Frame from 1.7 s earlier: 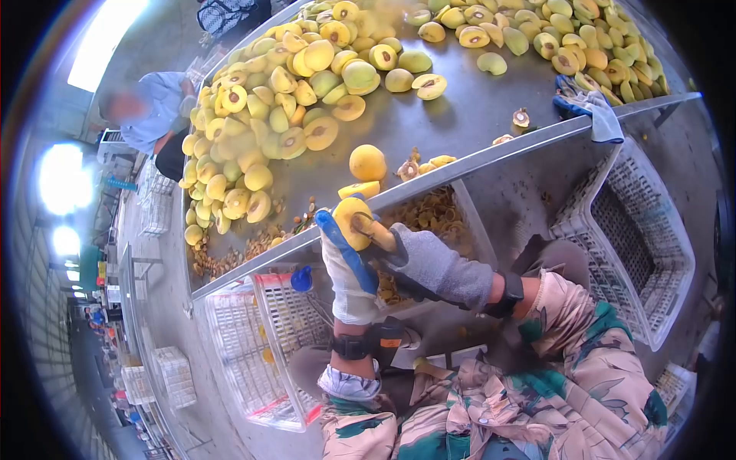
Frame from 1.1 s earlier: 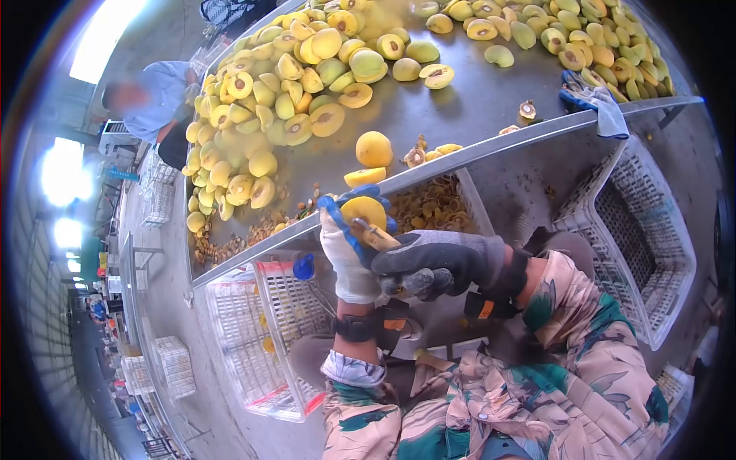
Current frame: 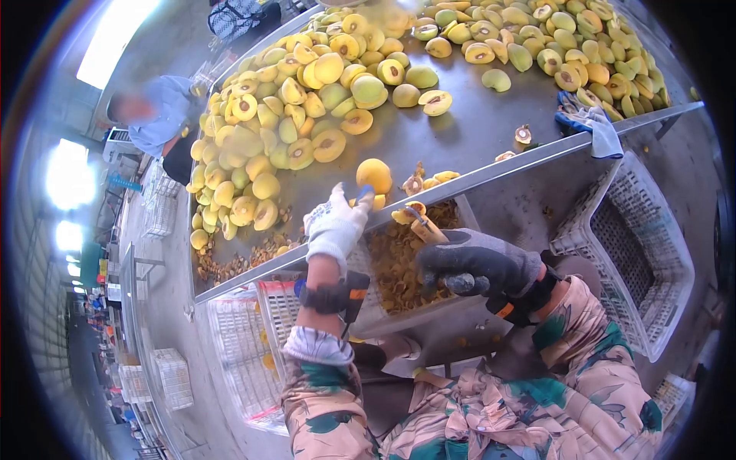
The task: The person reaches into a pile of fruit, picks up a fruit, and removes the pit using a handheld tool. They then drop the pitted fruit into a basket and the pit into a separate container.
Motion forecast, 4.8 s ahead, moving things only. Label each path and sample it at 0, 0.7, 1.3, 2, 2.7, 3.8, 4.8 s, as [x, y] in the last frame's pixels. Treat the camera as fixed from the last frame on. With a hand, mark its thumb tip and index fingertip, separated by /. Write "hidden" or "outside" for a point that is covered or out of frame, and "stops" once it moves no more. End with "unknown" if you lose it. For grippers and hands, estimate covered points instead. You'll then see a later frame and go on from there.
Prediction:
wooden-handled pitting tool: [427, 229] [436, 211] [425, 208] [399, 234] [395, 252] [395, 248] [385, 265]
yellow peach half: [373, 202] [399, 179] [384, 194] [372, 221] [370, 234] [362, 236] [364, 246]
left hand: [364, 201]/[337, 191] [398, 184]/[373, 162] [385, 193]/[382, 170] [336, 209]/[361, 196] [340, 216]/[357, 210] [325, 225]/[343, 217] [333, 232]/[352, 220]
right hand: [440, 271]/[422, 269] [440, 254]/[425, 246] [420, 232]/[408, 237] [388, 252]/[392, 272] [387, 280]/[392, 287] [400, 296]/[381, 284] [375, 285]/[383, 298]

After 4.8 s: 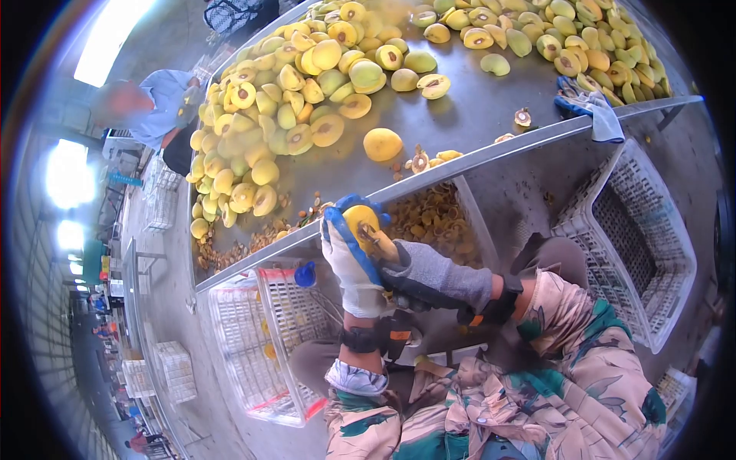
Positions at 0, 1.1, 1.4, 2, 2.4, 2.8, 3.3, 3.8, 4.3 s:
wooden-handled pitting tool: [383, 244] [391, 250] [388, 242] [389, 250] [383, 256] [381, 252] [394, 264] [377, 260] [368, 259]
yellow peach half: [362, 227] [372, 235] [369, 222] [377, 228] [378, 235] [373, 222] [241, 335] hidden hidden
left hand: [331, 212]/[350, 200] [348, 201]/[381, 208] [331, 209]/[362, 196] [342, 199]/[377, 207] [343, 199]/[390, 212] [332, 203]/[377, 199] [220, 330]/[219, 329] [363, 311]/[359, 304] [370, 298]/[368, 293]
right hand: [373, 264]/[382, 278] [389, 281]/[389, 290] [379, 268]/[386, 257] [390, 292]/[387, 293] [387, 290]/[385, 288] [387, 278]/[386, 293] [398, 285]/[408, 297] [378, 276]/[392, 285] [374, 281]/[379, 283]

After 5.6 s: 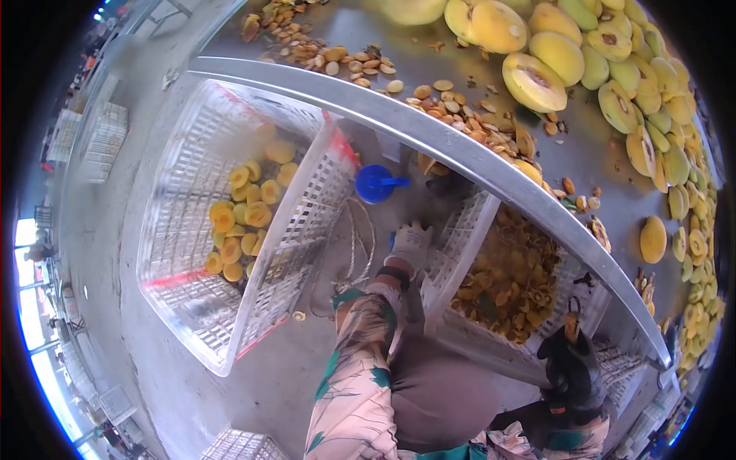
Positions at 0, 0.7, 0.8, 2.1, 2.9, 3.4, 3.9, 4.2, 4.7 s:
wooden-handled pitting tool: [572, 324] [605, 381] [617, 384] hidden [686, 362] [656, 361] [637, 380] [630, 377] [606, 363]
yellow peach half: [652, 239] [652, 239] [652, 239] [689, 291] [646, 353] [631, 317] [629, 334] [634, 339] [614, 332]
left hand: [426, 250]/[426, 227] outside unknown
right hand: [561, 345]/[552, 352] [590, 400]/[579, 391] [602, 407]/[591, 397] unknown

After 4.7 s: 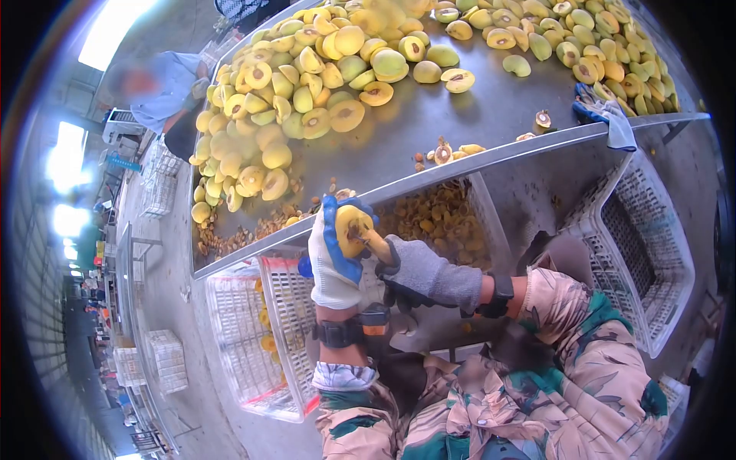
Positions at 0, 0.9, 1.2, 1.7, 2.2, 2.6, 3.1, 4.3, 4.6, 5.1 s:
wooden-handled pitting tool: [376, 244] [378, 249] [382, 250] [378, 257] [376, 259] [400, 269] [397, 237] [367, 226] [364, 237] [365, 249]
yellow peach half: [353, 230] [357, 224] [366, 220] [367, 232] [347, 236] hidden hidden hidden hidden hidden
yellow peach half: [275, 184] [275, 184] [275, 184] [275, 184] [275, 184] [275, 184] [287, 182] [344, 211] [344, 214] [336, 219]
left hand: [324, 202]/[352, 200] [314, 204]/[347, 199] [327, 197]/[358, 196] [331, 193]/[377, 201] [315, 216]/[349, 204] [228, 276]/[201, 270] [289, 190]/[265, 168] [296, 196]/[334, 180] [291, 198]/[332, 185] [298, 198]/[335, 192]
right hand: [373, 272]/[379, 260] [373, 281]/[376, 263] [383, 298]/[380, 288] [393, 307]/[381, 301] [405, 321]/[379, 310] [428, 318]/[402, 313] [397, 271]/[395, 274] [360, 255]/[368, 243] [364, 272]/[369, 268] [391, 291]/[375, 296]

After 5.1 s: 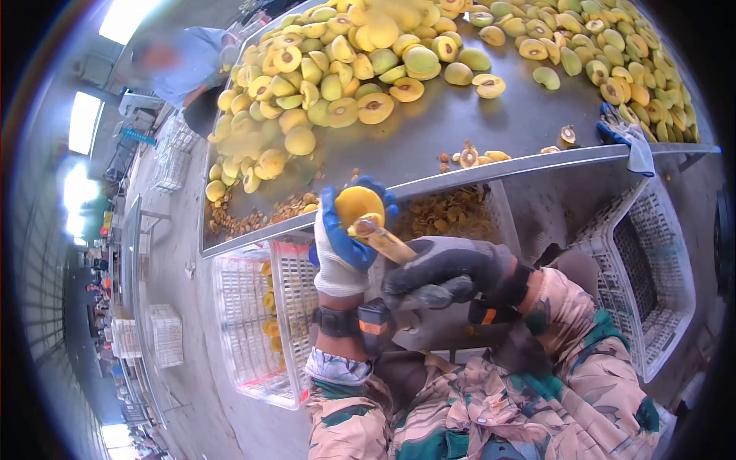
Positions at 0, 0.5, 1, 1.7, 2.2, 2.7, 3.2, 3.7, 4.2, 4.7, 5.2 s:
wooden-handled pitting tool: [389, 244] [426, 246] [439, 213] [423, 218] [435, 211] [421, 223] [421, 222] [407, 237] [409, 238] [404, 241] [413, 248]
yellow peach half: [299, 140] [299, 140] [305, 138] [381, 211] [385, 210] [387, 211] [381, 210] [388, 214] [392, 207] [395, 214] [298, 266]
peach pit with yellow flesh: [366, 224] [407, 227] [421, 192] hidden hidden hidden hidden hidden hidden hidden hidden
left hand: [323, 186]/[361, 183] [261, 199]/[243, 190] [309, 124]/[302, 130] [381, 208]/[375, 184] [390, 205]/[374, 183] [357, 192]/[383, 179] [369, 192]/[376, 174] [353, 186]/[385, 180] [360, 174]/[394, 181] [369, 175]/[409, 191] [260, 242]/[287, 240]
right hand: [411, 289]/[394, 292] [429, 284]/[427, 289] [439, 246]/[434, 254] [430, 282]/[411, 261] [451, 258]/[418, 251] [413, 256]/[410, 254] [419, 269]/[405, 267] [398, 269]/[397, 257] [406, 295]/[396, 278] [422, 287]/[399, 289] [420, 284]/[421, 296]

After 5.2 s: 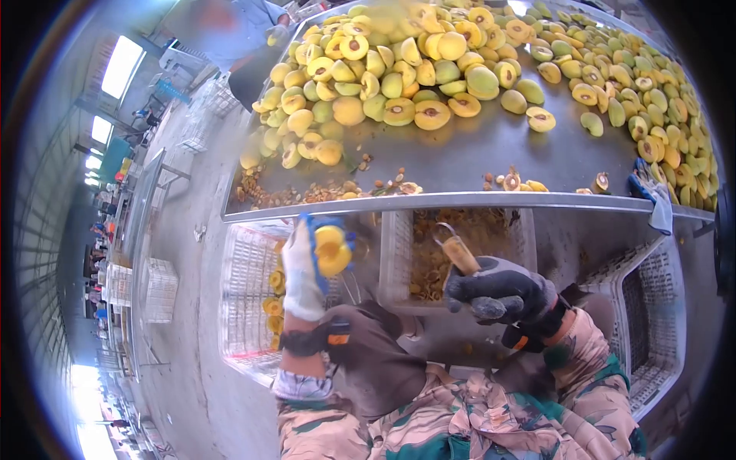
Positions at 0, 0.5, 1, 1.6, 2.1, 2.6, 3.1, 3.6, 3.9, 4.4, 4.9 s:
wooden-handled pitting tool: [459, 253] [476, 232] [471, 218] [476, 228] [460, 232] [466, 238] [479, 243] [513, 228] [523, 206] [481, 217] [486, 216]
yellow peach half: [329, 152] [327, 151] [355, 156] [435, 207] [442, 207] [445, 208] [385, 216] hidden hidden hidden hidden
yellow peach half: [431, 115] [431, 115] [431, 115] [431, 115] [431, 115] [431, 115] [431, 115] [431, 115] [433, 129] [418, 177] [439, 205]
left hand: [300, 217]/[327, 221] [314, 171]/[321, 140] [340, 147]/[359, 138] [446, 213]/[448, 179] [433, 182]/[447, 179] [425, 163]/[455, 183] [362, 189]/[389, 195] [374, 141]/[364, 119] [430, 125]/[438, 105] [427, 170]/[416, 147] [443, 186]/[445, 177]
right hand: [460, 289]/[456, 300] [473, 269]/[467, 275] [460, 248]/[455, 259] [467, 260]/[460, 269] [451, 255]/[455, 245] [459, 280]/[445, 272] [482, 281]/[470, 289] [505, 263]/[499, 272] [518, 239]/[505, 248] [476, 263]/[463, 258] [486, 268]/[466, 261]

